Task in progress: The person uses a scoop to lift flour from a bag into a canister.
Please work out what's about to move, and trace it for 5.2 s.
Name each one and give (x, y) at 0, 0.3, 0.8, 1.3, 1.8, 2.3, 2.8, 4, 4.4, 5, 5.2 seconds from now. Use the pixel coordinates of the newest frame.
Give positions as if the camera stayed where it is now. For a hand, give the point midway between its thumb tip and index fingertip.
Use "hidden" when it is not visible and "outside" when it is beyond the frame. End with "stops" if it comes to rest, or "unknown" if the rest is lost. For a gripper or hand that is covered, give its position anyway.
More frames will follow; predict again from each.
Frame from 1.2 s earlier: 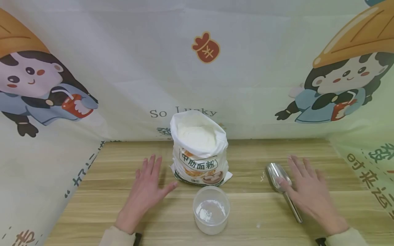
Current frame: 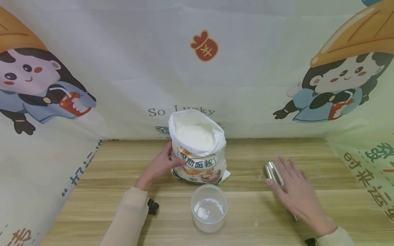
metal scoop: (276, 178) (276, 178) (276, 178) (276, 178) (276, 178) (276, 178) (276, 182) (275, 181) (277, 180) (270, 155) (259, 151)
left hand: (180, 148) (181, 151) (181, 156) (180, 157) unknown
right hand: (262, 165) (270, 166) (280, 169) (281, 171) (278, 178) (276, 191) (278, 194) (279, 190) (283, 187) (277, 167) (270, 163)

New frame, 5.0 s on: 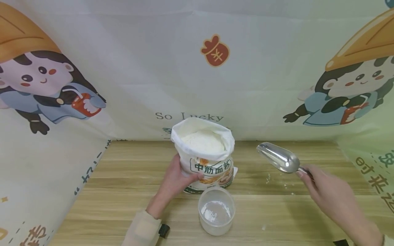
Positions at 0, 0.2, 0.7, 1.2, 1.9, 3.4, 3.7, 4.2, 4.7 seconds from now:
metal scoop: (284, 161) (274, 156) (251, 143) (232, 140) (221, 143) (203, 142) (202, 142) (201, 139) (208, 136)
right hand: (287, 171) (280, 166) (260, 152) (241, 147) (227, 147) (208, 149) (208, 149) (209, 146) (217, 145)

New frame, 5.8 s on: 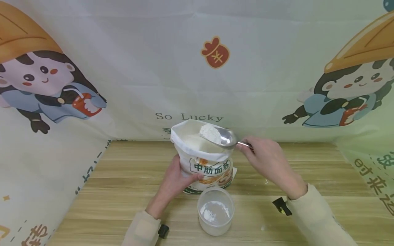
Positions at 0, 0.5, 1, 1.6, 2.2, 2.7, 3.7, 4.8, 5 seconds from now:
metal scoop: (224, 138) (230, 140) (238, 150) (243, 187) (238, 199) (234, 200) (245, 186) (234, 144) (232, 143)
right hand: (234, 148) (240, 151) (246, 159) (252, 191) (247, 196) (240, 196) (254, 185) (245, 152) (243, 151)

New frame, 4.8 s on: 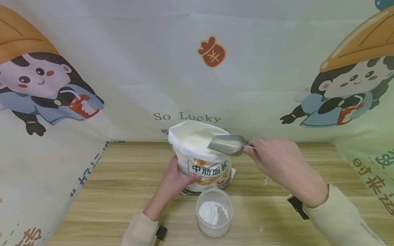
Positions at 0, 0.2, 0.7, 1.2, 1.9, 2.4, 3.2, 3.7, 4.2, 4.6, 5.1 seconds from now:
metal scoop: (231, 145) (229, 144) (225, 144) (219, 144) (212, 145) (207, 143) (204, 140) (203, 140) (203, 138) (209, 139) (218, 140)
right hand: (242, 153) (240, 151) (233, 150) (227, 149) (220, 148) (213, 146) (209, 147) (209, 146) (212, 146) (220, 148) (228, 148)

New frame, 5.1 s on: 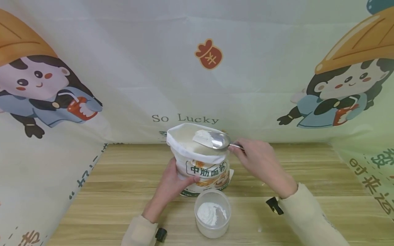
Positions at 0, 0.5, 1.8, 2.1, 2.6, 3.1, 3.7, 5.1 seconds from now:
metal scoop: (216, 141) (220, 144) (239, 179) (241, 190) (238, 200) (235, 201) (233, 201) (242, 185)
right hand: (226, 149) (231, 152) (248, 182) (248, 191) (247, 197) (244, 196) (240, 195) (250, 184)

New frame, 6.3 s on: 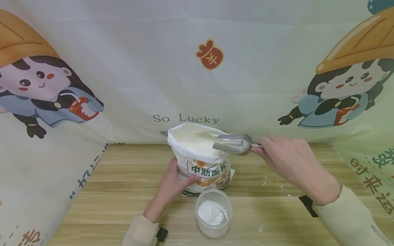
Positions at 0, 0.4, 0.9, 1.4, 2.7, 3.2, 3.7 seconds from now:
metal scoop: (238, 143) (232, 143) (227, 143) (226, 146) (216, 149) (214, 149) (212, 149)
right hand: (249, 150) (243, 148) (236, 147) (233, 149) (222, 153) (218, 154) (216, 152)

